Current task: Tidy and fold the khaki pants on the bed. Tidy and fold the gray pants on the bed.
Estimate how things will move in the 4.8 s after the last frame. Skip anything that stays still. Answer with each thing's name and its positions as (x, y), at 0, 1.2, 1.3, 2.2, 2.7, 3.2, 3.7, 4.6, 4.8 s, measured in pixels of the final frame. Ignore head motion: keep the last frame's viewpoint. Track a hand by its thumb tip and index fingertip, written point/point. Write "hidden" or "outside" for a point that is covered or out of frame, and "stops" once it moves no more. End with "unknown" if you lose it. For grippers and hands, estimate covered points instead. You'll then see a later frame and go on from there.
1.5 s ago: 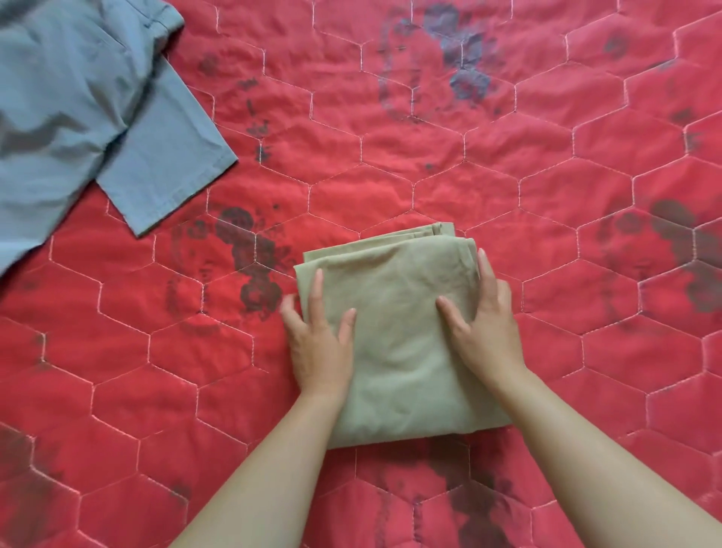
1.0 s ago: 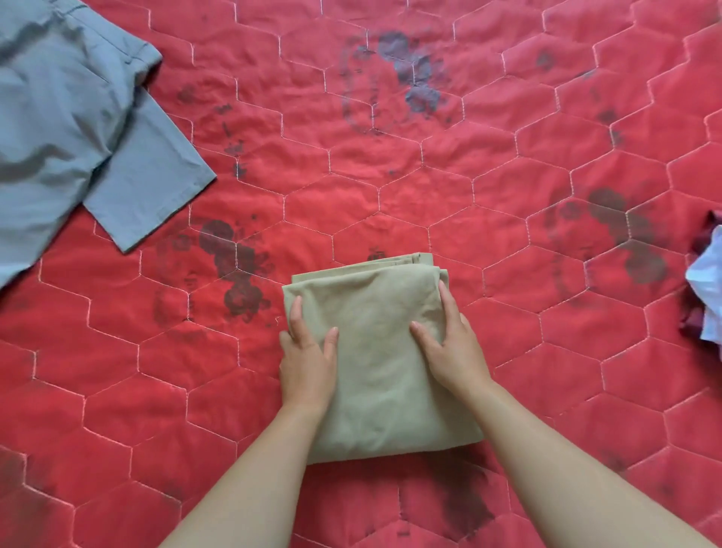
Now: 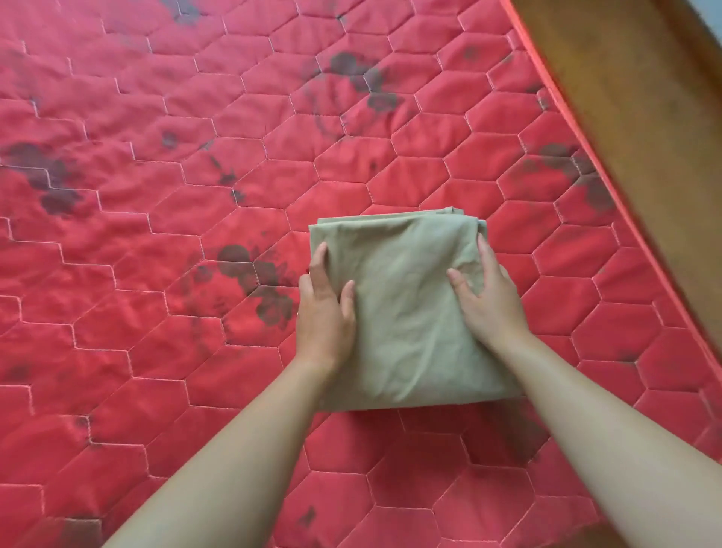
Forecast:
khaki pants: (408, 311) (451, 279) stops
left hand: (351, 281)/(322, 240) outside outside outside outside outside outside outside outside
right hand: (450, 270)/(480, 232) outside/(31, 456) outside outside outside outside outside (15, 370)/(29, 331) (41, 404)/(31, 367)

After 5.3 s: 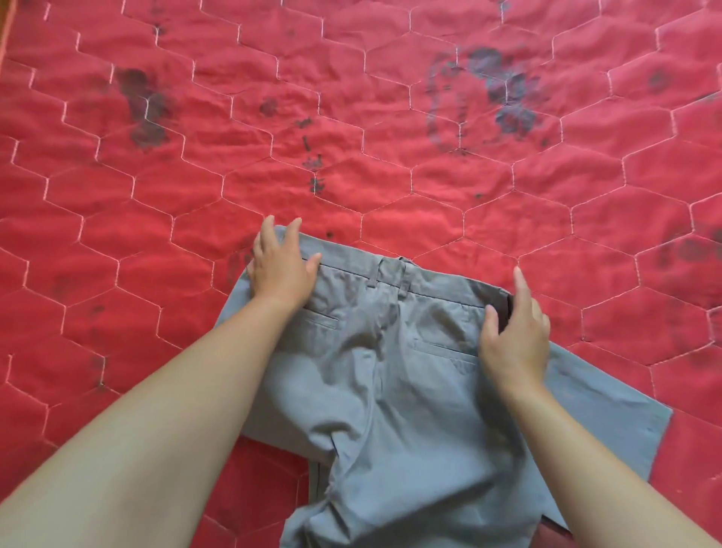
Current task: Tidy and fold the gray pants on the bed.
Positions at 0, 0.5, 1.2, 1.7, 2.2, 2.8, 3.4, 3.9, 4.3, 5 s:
gray pants: (406, 395) (399, 407) (398, 443) outside hidden (443, 227) (409, 276) (412, 268) (408, 271) (409, 328)
left hand: (315, 253)/(295, 220) (290, 254)/(268, 232) (371, 359)/(368, 349) unknown
right hand: (491, 308)/(520, 268) (518, 323)/(520, 309) (424, 416)/(384, 382) (555, 544)/(480, 357) unknown

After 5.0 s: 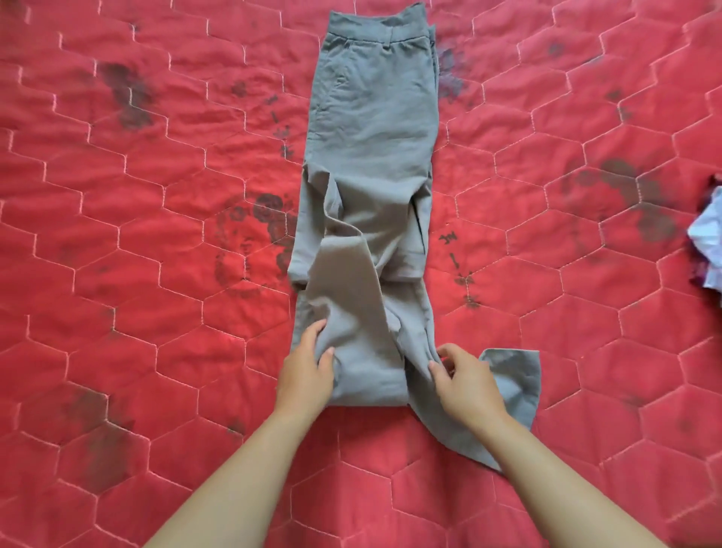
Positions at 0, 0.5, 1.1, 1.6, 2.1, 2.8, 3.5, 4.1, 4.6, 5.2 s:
gray pants: (363, 237) (367, 319) (370, 328) (448, 463) (410, 333) (399, 317) (382, 337) (378, 357) (376, 360) (407, 411)
left hand: (328, 347)/(324, 317) (327, 412)/(318, 376) (323, 449)/(330, 438) (456, 491)/(452, 462) (452, 460)/(431, 454) (381, 476)/(393, 470) (355, 479)/(359, 455) (330, 489)/(333, 493) (344, 499)/(323, 481) (367, 539)/(351, 516)
right hand: (432, 361)/(433, 363) (430, 420)/(446, 394) (395, 466)/(411, 443) (664, 506)/(666, 455) (480, 539)/(468, 510) (452, 439)/(475, 455) (457, 438)/(437, 420) (463, 493)/(444, 477) (421, 514)/(416, 497) outside

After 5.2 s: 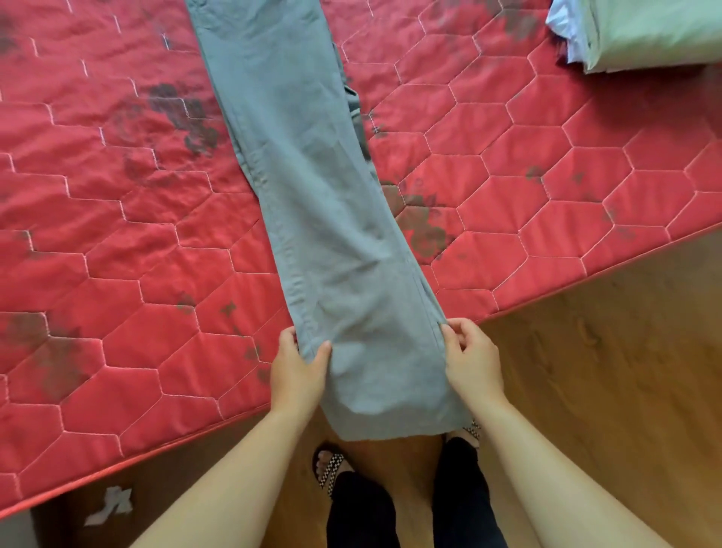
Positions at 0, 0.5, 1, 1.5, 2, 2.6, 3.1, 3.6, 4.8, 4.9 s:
gray pants: (316, 181) (317, 163) (333, 149) (316, 128) (320, 107) (326, 122) (340, 104) (298, 63) outside outside
left hand: (328, 340)/(309, 329) (359, 324)/(344, 313) (353, 314)/(339, 311) (290, 187)/(258, 174) (313, 171)/(309, 168) (346, 260)/(322, 256) (317, 182)/(278, 159) (299, 152)/(261, 153) outside outside
right hand: (445, 322)/(436, 328) (422, 296)/(430, 278) (446, 268)/(449, 252) (368, 149)/(385, 134) (374, 123)/(382, 126) (417, 230)/(426, 203) (428, 148)/(438, 107) (368, 115)/(382, 90) outside outside

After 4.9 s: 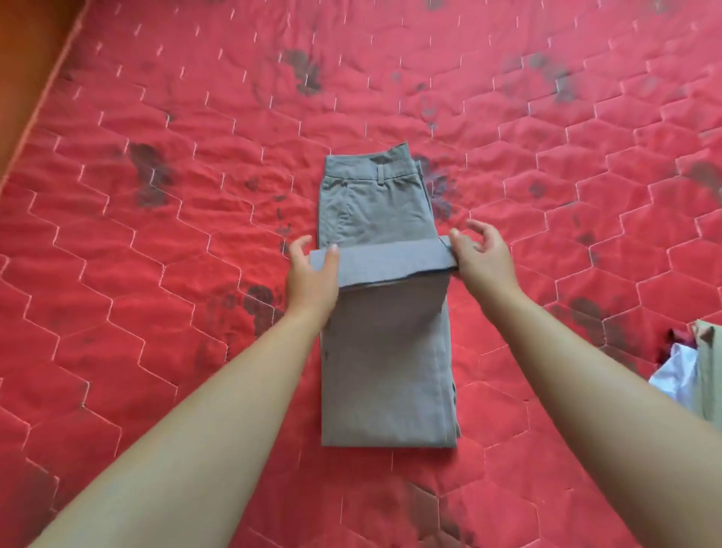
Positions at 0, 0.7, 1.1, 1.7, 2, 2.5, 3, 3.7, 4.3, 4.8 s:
gray pants: (384, 299) (385, 299) (378, 288) (381, 287) (382, 280) (381, 280) (387, 311) (391, 348) (397, 391) (389, 335)
left hand: (333, 246)/(312, 237) (344, 255)/(327, 248) (332, 244)/(320, 237) (332, 236)/(328, 238) (338, 210)/(316, 202) (345, 340)/(328, 313) (350, 412)/(332, 378) (347, 510)/(370, 477) (330, 461)/(352, 426) (320, 284)/(335, 267)
right hand: (450, 233)/(460, 224) (419, 249)/(429, 238) (410, 223)/(417, 220) (417, 229)/(420, 218) (415, 194)/(429, 188) (416, 332)/(424, 302) (440, 410)/(447, 374) (448, 501)/(435, 475) (476, 432)/(470, 419) (413, 266)/(412, 259)

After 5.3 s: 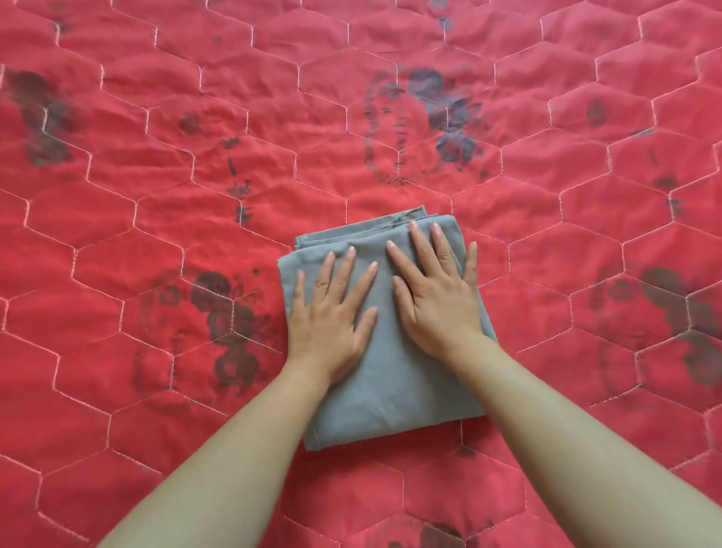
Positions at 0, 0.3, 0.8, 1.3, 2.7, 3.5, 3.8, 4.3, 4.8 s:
gray pants: (386, 333) (386, 333) (387, 336) (424, 425) outside outside outside outside hidden
left hand: (373, 308)/(369, 263) (370, 301)/(369, 260) (343, 313)/(306, 273) (385, 383)/(359, 329) outside outside outside outside unknown
right hand: (396, 278)/(392, 240) (394, 272)/(389, 233) (432, 295)/(442, 254) (478, 395)/(502, 345) outside outside outside outside unknown

